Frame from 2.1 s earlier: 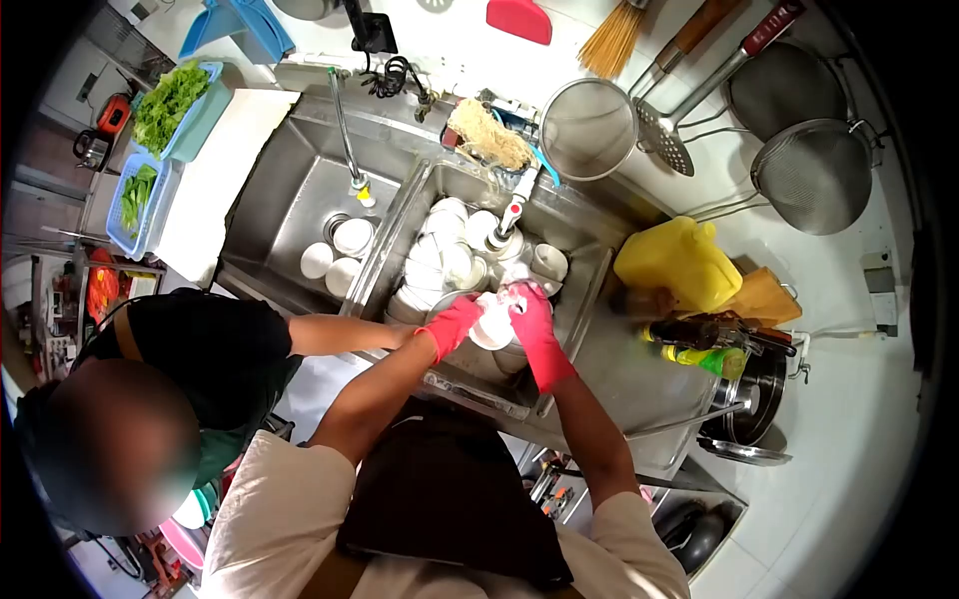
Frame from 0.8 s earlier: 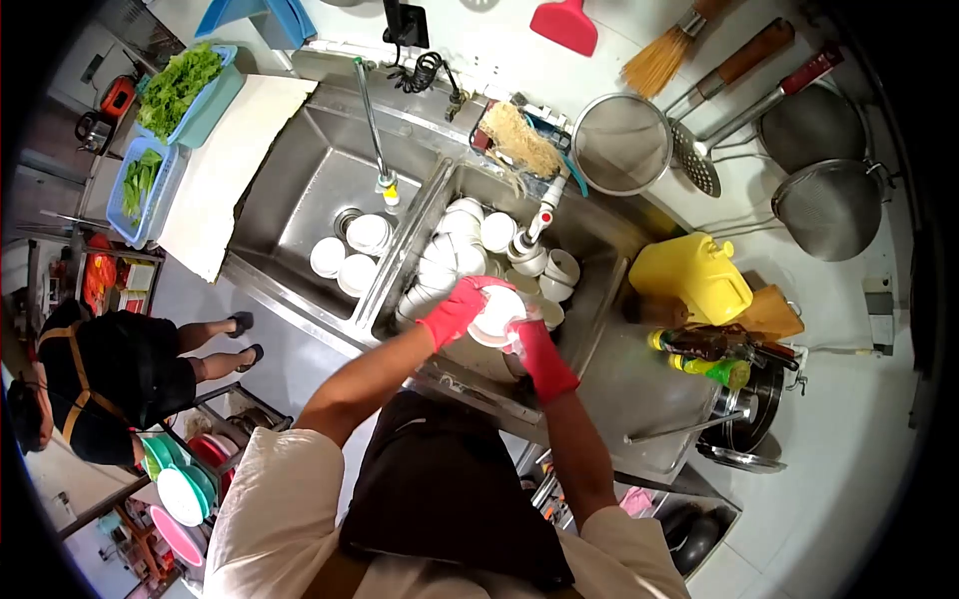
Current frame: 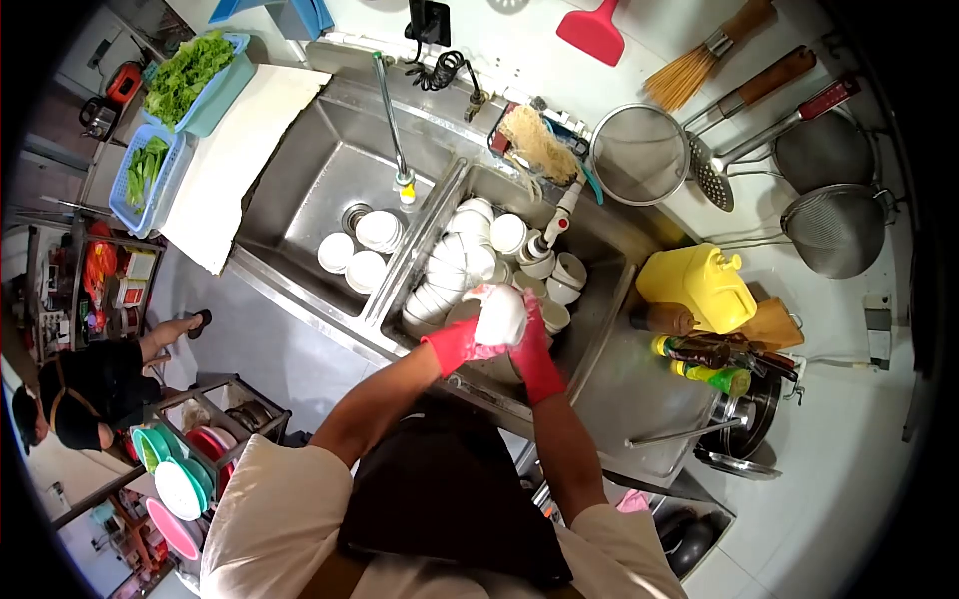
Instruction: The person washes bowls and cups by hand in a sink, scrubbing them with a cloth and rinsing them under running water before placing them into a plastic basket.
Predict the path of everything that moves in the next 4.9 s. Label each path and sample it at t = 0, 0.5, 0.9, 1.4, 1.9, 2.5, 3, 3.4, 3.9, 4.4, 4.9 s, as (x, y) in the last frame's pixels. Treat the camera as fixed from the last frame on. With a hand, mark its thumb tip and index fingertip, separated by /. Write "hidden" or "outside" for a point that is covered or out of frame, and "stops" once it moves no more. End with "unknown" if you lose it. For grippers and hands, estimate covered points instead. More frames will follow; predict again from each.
pink and white dishcloth: (523, 307) (514, 300) (513, 337) (529, 347) (540, 359) (558, 362) (558, 332) (533, 310) (509, 296) stops
small white bowl: (501, 314) (450, 282) (334, 242) stops
small white bowl: hidden hidden hidden hidden (527, 284) (529, 284) (530, 324) (497, 304) (504, 316) (495, 314) (493, 329)
left hand: (500, 322)/(509, 323) (426, 274)/(415, 261) (322, 234)/(323, 235) (331, 227)/(325, 217) (475, 314)/(479, 294) (524, 294)/(526, 290) (523, 303)/(521, 322) (493, 299)/(490, 289) (501, 288)/(505, 283) (494, 282)/(498, 285) (494, 290)/(497, 296)
right hand: (530, 291)/(507, 288) (515, 307)/(524, 290) (523, 326)/(518, 316) (533, 336)/(532, 332) (544, 355)/(540, 349) (563, 361)/(559, 352) (558, 323)/(555, 318) (519, 318)/(523, 301) (501, 296)/(507, 297) (493, 297)/(495, 299) (491, 301)/(498, 294)

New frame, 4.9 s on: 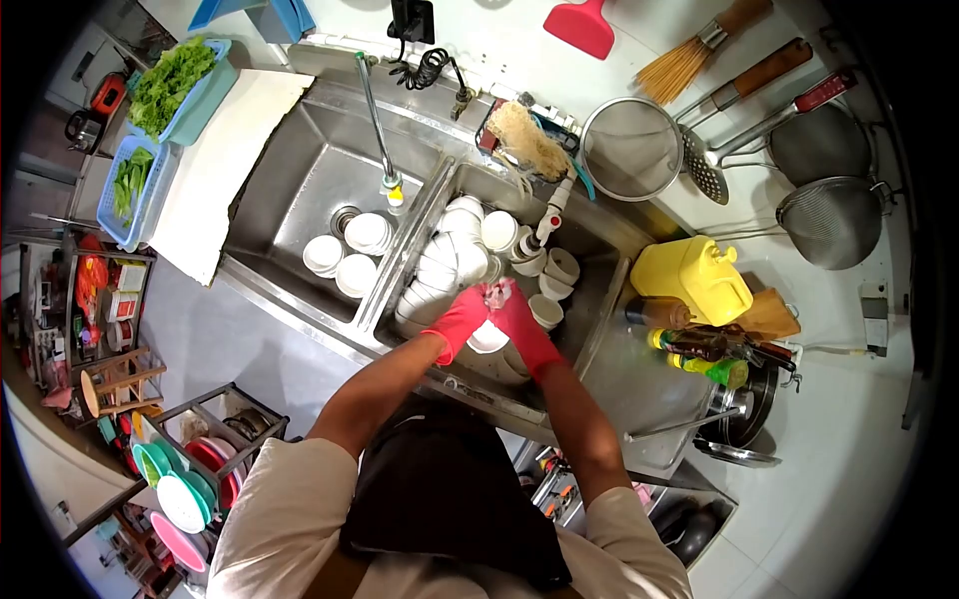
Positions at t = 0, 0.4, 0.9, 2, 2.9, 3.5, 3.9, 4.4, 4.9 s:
pink and white dishcloth: (498, 294) (511, 324) (516, 318) (512, 298) (449, 316) (510, 335) (546, 348) (560, 363) (562, 366)
small white bowl: (487, 329) (488, 309) (489, 312) (487, 318) (434, 296) (358, 275) stops
left hand: (487, 290)/(490, 295) (472, 302)/(471, 291) (482, 291)/(492, 278) (486, 308)/(508, 336) (432, 295)/(432, 279) (343, 280)/(344, 282) (472, 286)/(478, 284) (495, 280)/(496, 282) (475, 264)/(476, 266)
right hand: (485, 301)/(492, 294) (495, 320)/(499, 321) (508, 303)/(512, 312) (497, 293)/(481, 290) (463, 288)/(448, 293) (520, 311)/(502, 313) (561, 335)/(539, 335) (558, 351)/(552, 346) (560, 354)/(552, 349)

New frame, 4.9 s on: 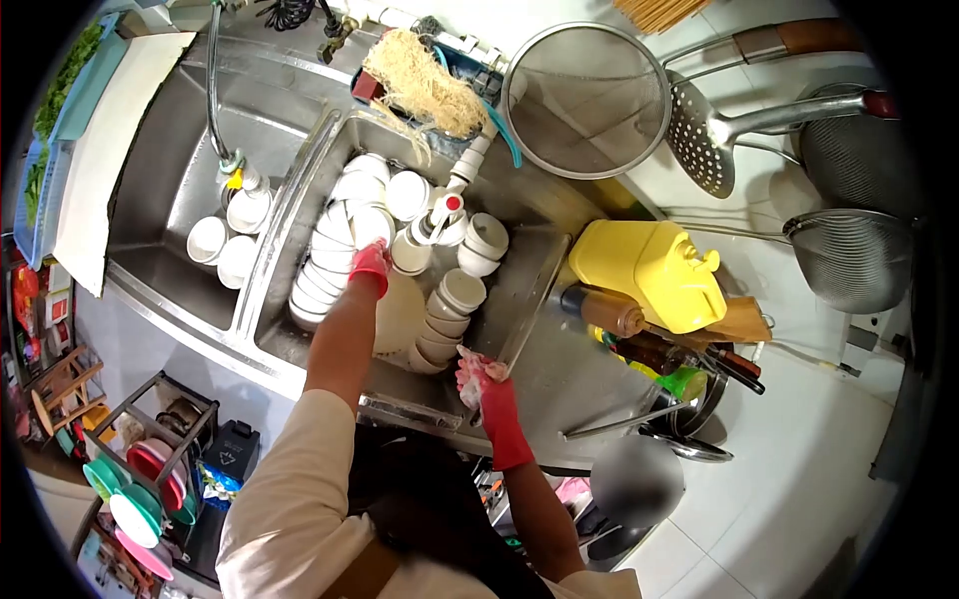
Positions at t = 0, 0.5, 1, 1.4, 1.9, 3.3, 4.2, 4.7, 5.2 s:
pink and white dishcloth: (477, 376) (467, 326) (395, 299) (355, 286) (376, 287) (374, 315) (347, 274) (343, 269) (369, 273)
small white bowl: (372, 229) (367, 240) (386, 305) (357, 310) (345, 299) (351, 284) (349, 292) (346, 292) (333, 294)
left hand: (379, 236)/(380, 238) (363, 256)/(359, 237) (381, 282)/(389, 271) (355, 268)/(365, 267) (336, 277)/(348, 282) (325, 274)/(329, 249) (347, 265)/(347, 253) (340, 259)/(349, 253) (324, 273)/(338, 268)
right hand: (474, 363)/(465, 353) (454, 324)/(449, 321) (378, 303)/(395, 294) (336, 318)/(348, 315) (377, 292)/(385, 289) (369, 304)/(364, 312) (340, 283)/(355, 282) (329, 271)/(342, 270) (356, 271)/(360, 265)

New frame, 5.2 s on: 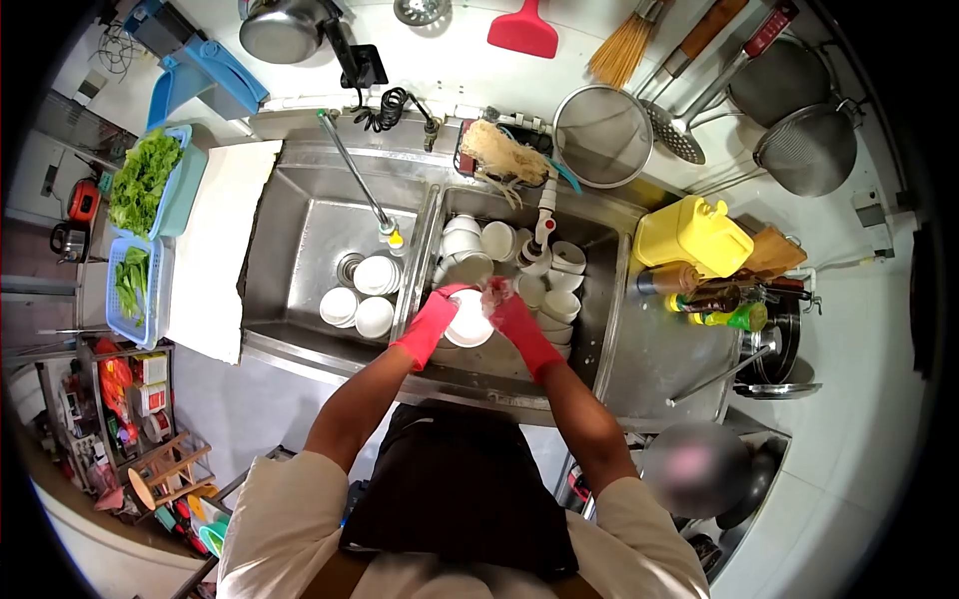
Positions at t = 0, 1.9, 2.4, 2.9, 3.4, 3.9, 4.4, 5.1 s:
pink and white dishcloth: (496, 294) (517, 323) (550, 339) (555, 345) (552, 351) (505, 292) (480, 304) (489, 303)
small white bowl: (469, 317) (320, 304) stops
small white bowl: (475, 271) (475, 271) (475, 271) (475, 271) (472, 266) (492, 309) (479, 321) (484, 328)
left hand: (466, 297)/(475, 293) (307, 312)/(299, 309) (295, 278)/(293, 274) (503, 278)/(508, 268) (507, 265)/(498, 257) (489, 292)/(481, 283) (477, 292)/(480, 293) (481, 308)/(486, 302)
right hand: (487, 293)/(487, 290) (519, 320)/(516, 313) (546, 338)/(550, 328) (558, 336)/(562, 334) (558, 346)/(557, 347) (511, 298)/(522, 297) (480, 314)/(489, 313) (478, 315)/(482, 300)

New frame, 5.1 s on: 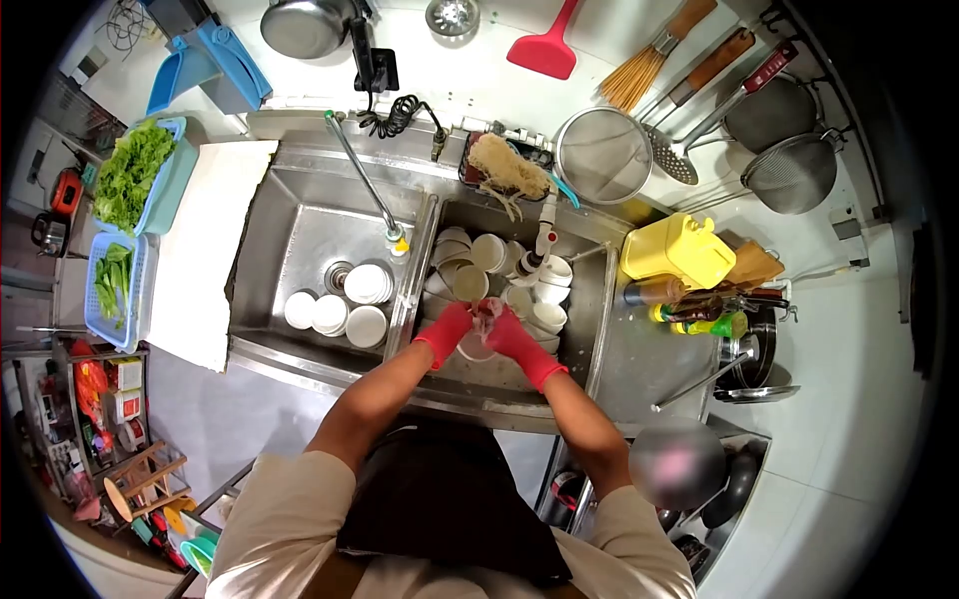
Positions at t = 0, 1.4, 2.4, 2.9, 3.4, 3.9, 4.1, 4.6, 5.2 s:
pink and white dishcloth: (489, 313) (518, 335) (488, 347) (525, 348) (536, 353) (551, 352) (563, 359) (554, 337) (483, 311)
small white bowl: (477, 338) (504, 308) (491, 317) (317, 292) (301, 310) stops
small white bowl: (469, 283) (469, 283) (469, 283) (469, 283) (469, 283) (469, 283) (469, 284) (485, 289) (481, 328)
left hand: (476, 318)/(480, 312) (489, 314)/(498, 295) (477, 315)/(490, 293) (298, 296)/(296, 289) (295, 322)/(291, 321) (481, 297)/(486, 301) (472, 290)/(481, 296) (472, 295)/(464, 284) (474, 307)/(470, 309)
right hand: (479, 324)/(481, 310) (501, 344)/(502, 338) (488, 337)/(487, 331) (511, 340)/(509, 340) (524, 348)/(524, 347) (544, 349)/(543, 345) (554, 354)/(554, 347) (548, 335)/(545, 327) (477, 311)/(483, 314)

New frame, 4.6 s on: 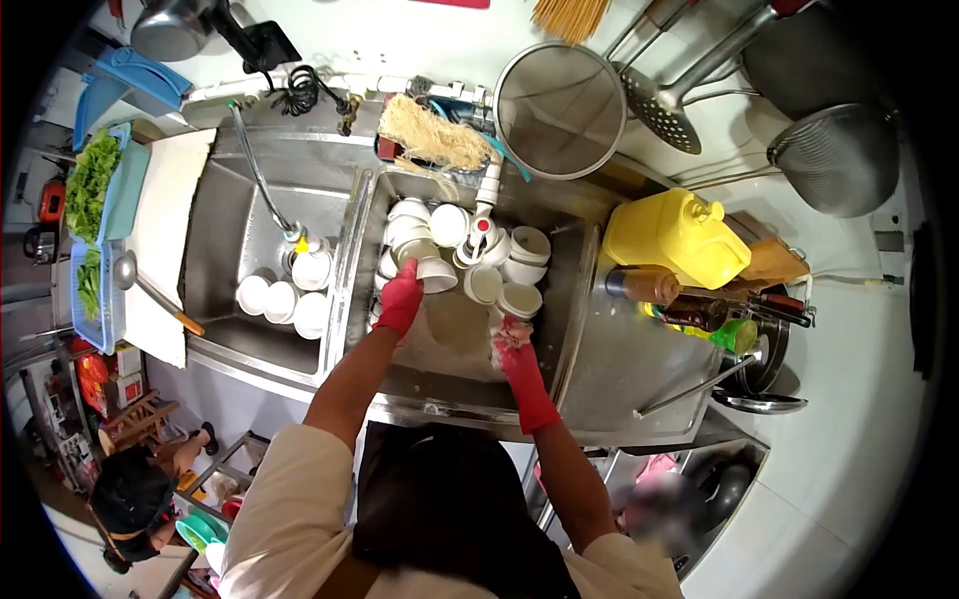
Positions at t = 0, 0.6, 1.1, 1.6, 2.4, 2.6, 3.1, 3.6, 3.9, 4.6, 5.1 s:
pink and white dishcloth: (509, 337) (425, 304) (414, 304) (446, 292) (448, 306) (440, 301) (443, 307) (438, 336) (442, 336) (452, 338) (459, 332)
small white bowl: (435, 274) (420, 325) (402, 328) (418, 341) (402, 346) (417, 344) (401, 344) (427, 306) (414, 321) stops
left hand: (419, 281)/(412, 268) (411, 301)/(413, 300) (393, 294)/(399, 297) (417, 320)/(421, 306) (402, 325)/(408, 317) (415, 321)/(420, 311) (425, 310)/(419, 298) (410, 307)/(404, 290) (414, 301)/(431, 284) (408, 307)/(417, 282) (411, 309)/(423, 289)
right hand: (501, 334)/(500, 323) (417, 304)/(427, 306) (415, 308)/(419, 304) (442, 286)/(455, 274) (451, 307)/(454, 286) (437, 316)/(439, 286) (433, 324)/(434, 301) (434, 330)/(427, 328) (437, 331)/(433, 327) (443, 337)/(440, 325) (448, 327)/(444, 320)

